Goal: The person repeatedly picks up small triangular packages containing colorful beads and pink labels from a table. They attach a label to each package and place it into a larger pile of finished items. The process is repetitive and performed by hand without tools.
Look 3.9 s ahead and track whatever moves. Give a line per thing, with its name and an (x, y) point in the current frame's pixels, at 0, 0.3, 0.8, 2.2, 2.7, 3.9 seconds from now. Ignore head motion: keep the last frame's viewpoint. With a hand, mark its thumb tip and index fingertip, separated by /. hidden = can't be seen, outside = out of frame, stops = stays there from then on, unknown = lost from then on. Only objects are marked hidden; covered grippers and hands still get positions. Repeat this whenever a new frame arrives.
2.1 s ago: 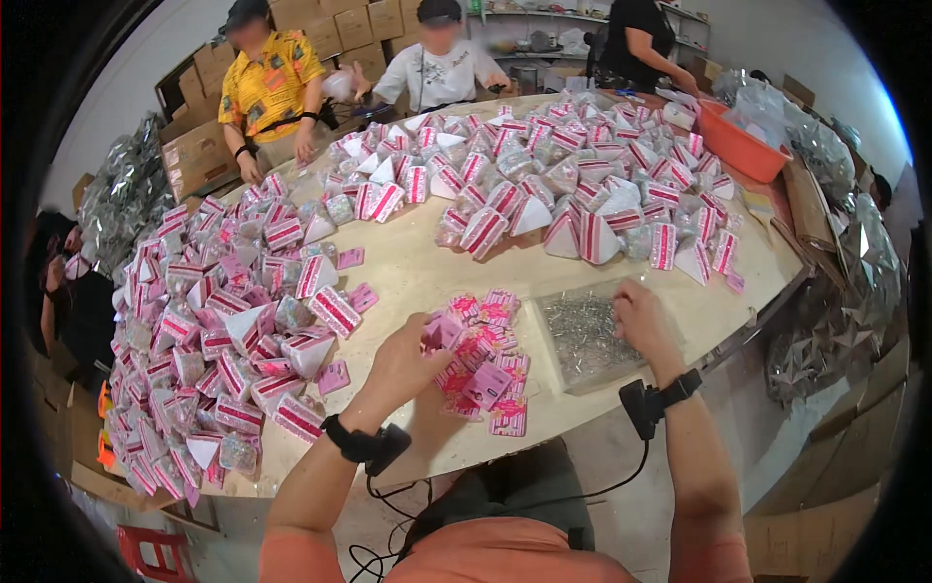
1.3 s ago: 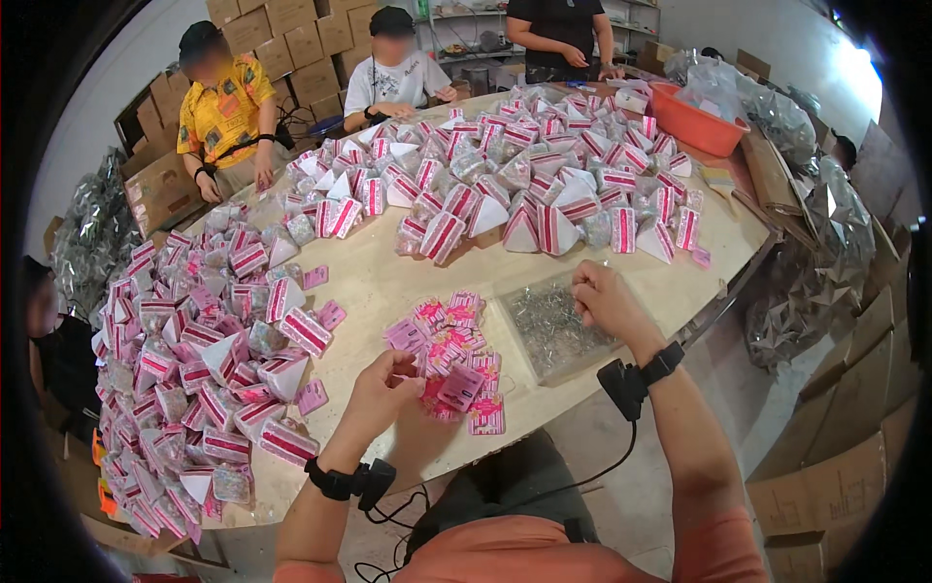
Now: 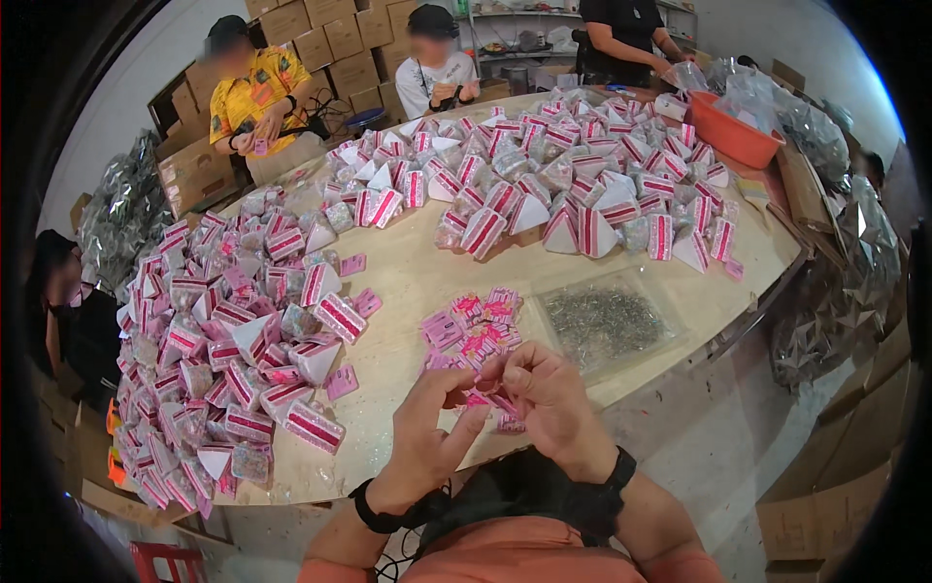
triangular cake-slice bead package: (451, 230) (451, 230) (451, 230) (451, 230) (455, 215) (411, 349)
pink label card: (485, 396) (495, 414) (498, 449) hidden (546, 428) (456, 404)
left hand: (486, 409)/(470, 380) (471, 388)/(458, 390) (476, 426)/(484, 384) (460, 409)/(459, 420) (482, 253)/(463, 221) (443, 389)/(413, 340)
right hand: (508, 368)/(506, 366) (496, 377)/(490, 374) (477, 411)/(471, 421) (484, 431)/(484, 425) (547, 412)/(539, 408) (469, 404)/(463, 383)

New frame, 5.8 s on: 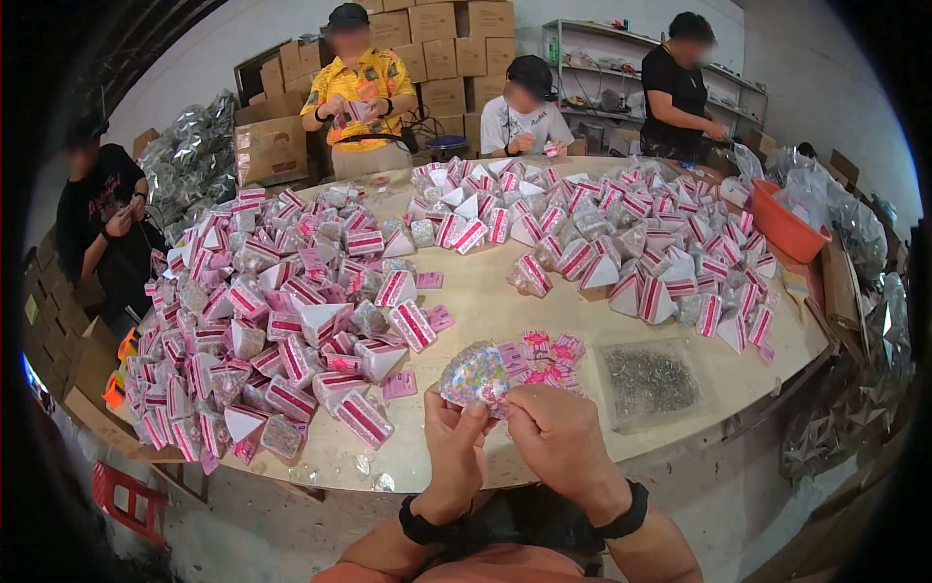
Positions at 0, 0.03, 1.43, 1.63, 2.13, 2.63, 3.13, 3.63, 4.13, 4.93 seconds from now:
triangular cake-slice bead package: (475, 376) (475, 376) (501, 374) (416, 310) (363, 273) stops
pink label card: hidden hidden (523, 424) (460, 363) hidden hidden hidden hidden hidden hidden
left hand: (480, 403)/(462, 376) (481, 403)/(461, 376) (506, 400)/(473, 377) (418, 323)/(405, 319) (477, 382)/(467, 358) (513, 370)/(503, 334) (511, 371)/(503, 335) (518, 347)/(509, 335) (510, 354)/(512, 348) (514, 360)/(514, 354)
right hand: (517, 410)/(513, 403) (516, 410)/(515, 405) (531, 401)/(535, 396) (569, 399)/(568, 393) (653, 385)/(651, 376) (659, 374)/(660, 374) (667, 361)/(666, 368) (670, 361)/(669, 363) (664, 369)/(663, 366) (669, 363)/(677, 354)

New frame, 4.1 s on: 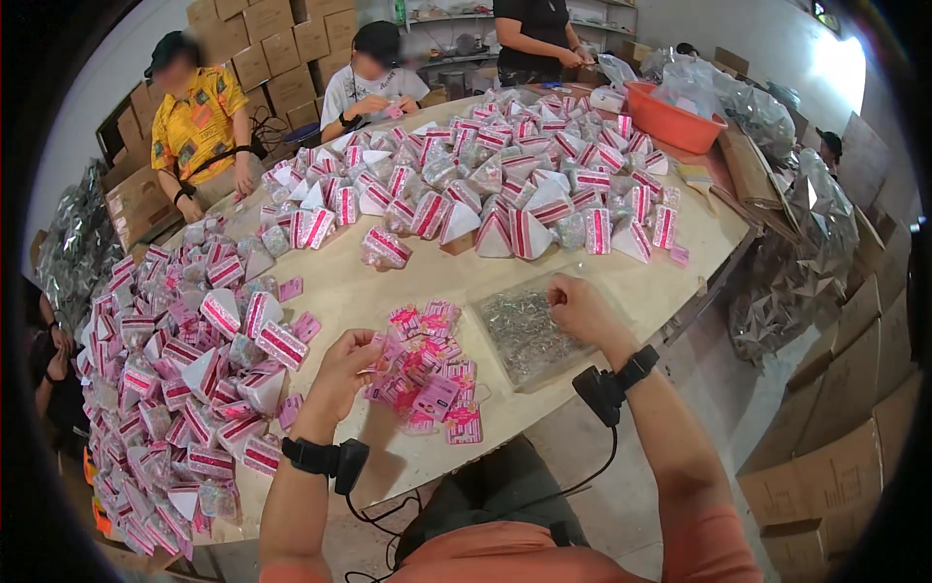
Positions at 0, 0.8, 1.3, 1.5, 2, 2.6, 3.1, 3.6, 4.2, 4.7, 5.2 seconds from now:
pink label card: (384, 354) (389, 359) (390, 357) (389, 357) (388, 357) (388, 363) (382, 374) (393, 399) (418, 407) (445, 428) (473, 467)
left hand: (374, 347)/(378, 338) (377, 352)/(380, 343) (378, 356)/(385, 349) (378, 356)/(385, 352) (376, 359)/(385, 354) (379, 361)/(386, 355) (363, 362)/(386, 354) (361, 387)/(403, 375) (386, 395)/(424, 386) (431, 410)/(424, 401) (434, 435)/(431, 395)
right hand: (556, 307)/(554, 304) (558, 300)/(564, 287) (558, 313)/(557, 305) (567, 295)/(560, 290) (561, 306)/(563, 304) (566, 293)/(566, 291) (550, 302)/(547, 305) (476, 371)/(474, 369) (467, 375)/(458, 377) (446, 393)/(443, 396) (430, 433)/(433, 441)

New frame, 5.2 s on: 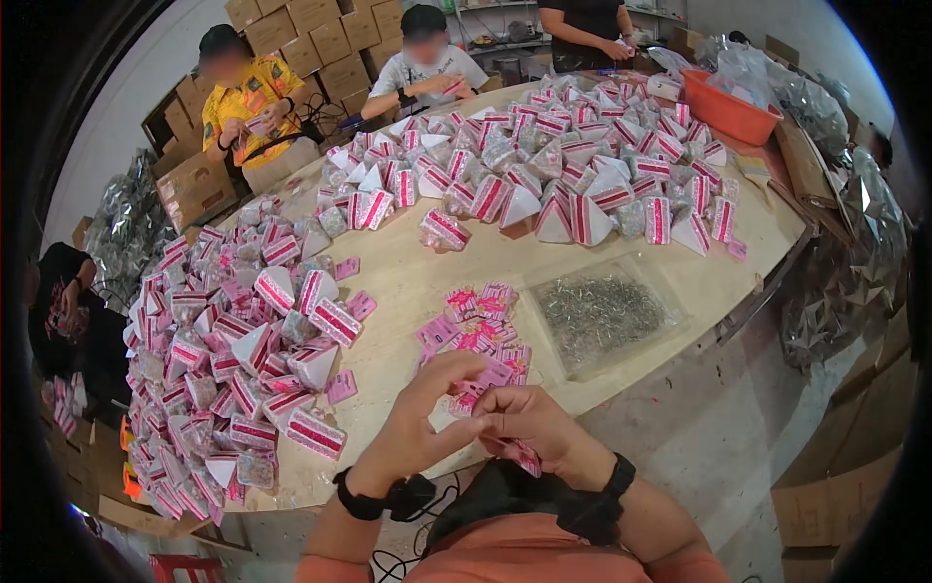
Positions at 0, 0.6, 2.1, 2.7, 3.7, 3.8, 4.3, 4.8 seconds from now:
triangular cake-slice bead package: (444, 230) (444, 230) (444, 230) (425, 237) (380, 360) (375, 363) stops
pink label card: (517, 453) (518, 460) (515, 412) hidden (419, 412) stops
left hand: (481, 418)/(482, 377) (470, 455)/(467, 412) (443, 290)/(434, 276) (422, 257)/(410, 223) (409, 391)/(380, 345) (407, 392)/(368, 346) (402, 388)/(353, 347) (407, 389)/(349, 348)
right hand: (478, 415)/(480, 423) (479, 427)/(484, 433) (519, 411)/(517, 401) (540, 402)/(540, 392) (419, 400)/(414, 385) (411, 402)/(405, 386) (407, 398)/(401, 385) (416, 394)/(408, 383)

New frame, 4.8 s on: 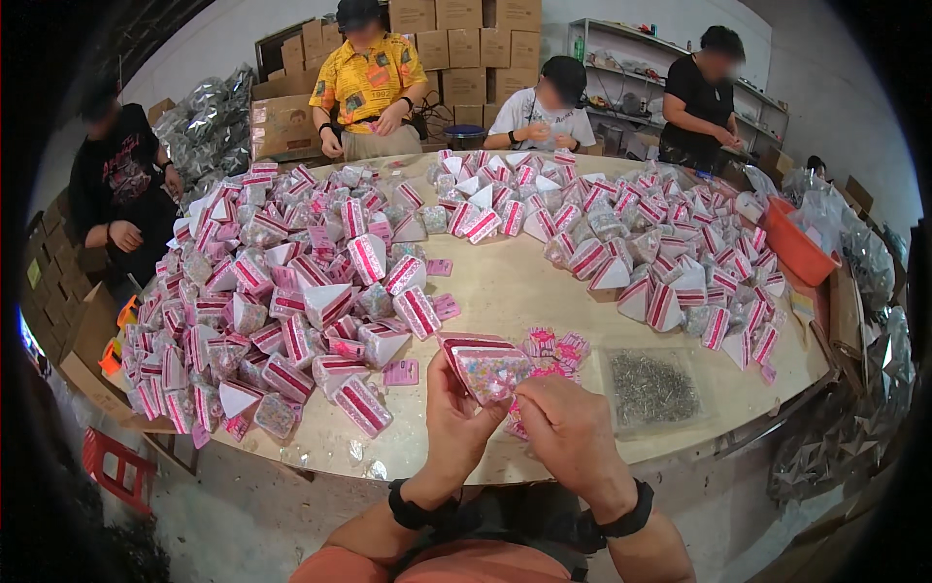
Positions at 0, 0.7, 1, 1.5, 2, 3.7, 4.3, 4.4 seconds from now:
pink label card: (517, 421) (515, 416) (520, 419) (537, 433) (551, 441) hidden hidden hidden
left hand: (511, 397)/(466, 343) (504, 395)/(462, 354) (508, 396)/(468, 356) (513, 406)/(476, 356) (506, 407)/(478, 359) (547, 319)/(540, 322) (552, 319)/(547, 327) (552, 321)/(547, 330)
right hand: (526, 403)/(523, 391) (527, 400)/(530, 402) (529, 399)/(534, 400) (526, 401)/(526, 361) (534, 390)/(525, 369) (669, 374)/(668, 372) stops

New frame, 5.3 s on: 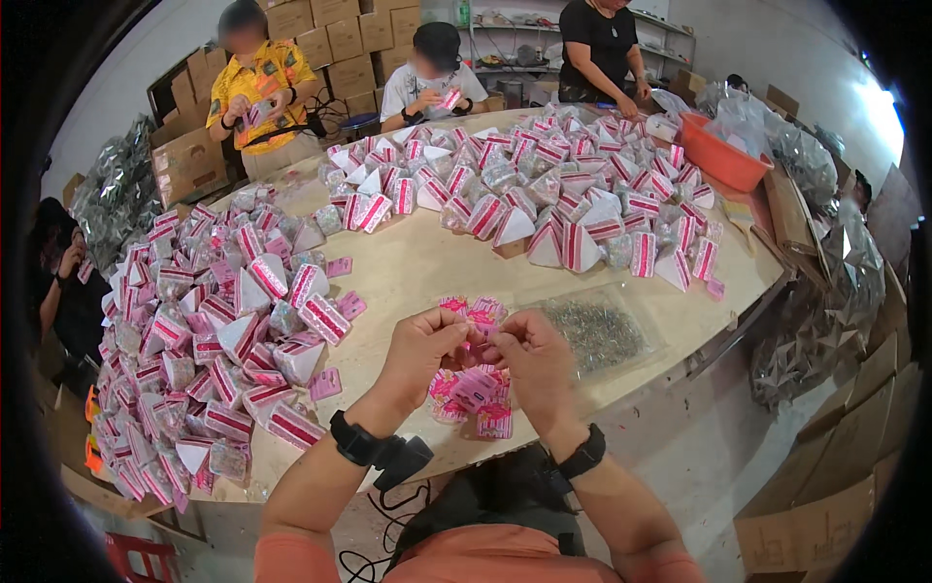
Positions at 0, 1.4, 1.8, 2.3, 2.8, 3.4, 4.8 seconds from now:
triangular cake-slice bead package: (545, 245) (545, 245) (545, 245) (545, 245) (547, 242) (504, 228) (455, 408)
pink label card: (473, 347) (513, 415) (493, 418) (509, 410) (590, 424) (582, 429) hidden
left hand: (464, 326)/(469, 329) (479, 386)/(494, 344) (473, 369)/(466, 373) (500, 343)/(494, 360) (546, 236)/(538, 199) (498, 235)/(490, 215) (422, 402)/(459, 393)
right hand: (495, 337)/(499, 335) (482, 365)/(484, 378) (480, 372)/(479, 370) (514, 365)/(511, 354) (572, 380)/(568, 376) (557, 383)/(551, 382) (476, 320)/(477, 317)

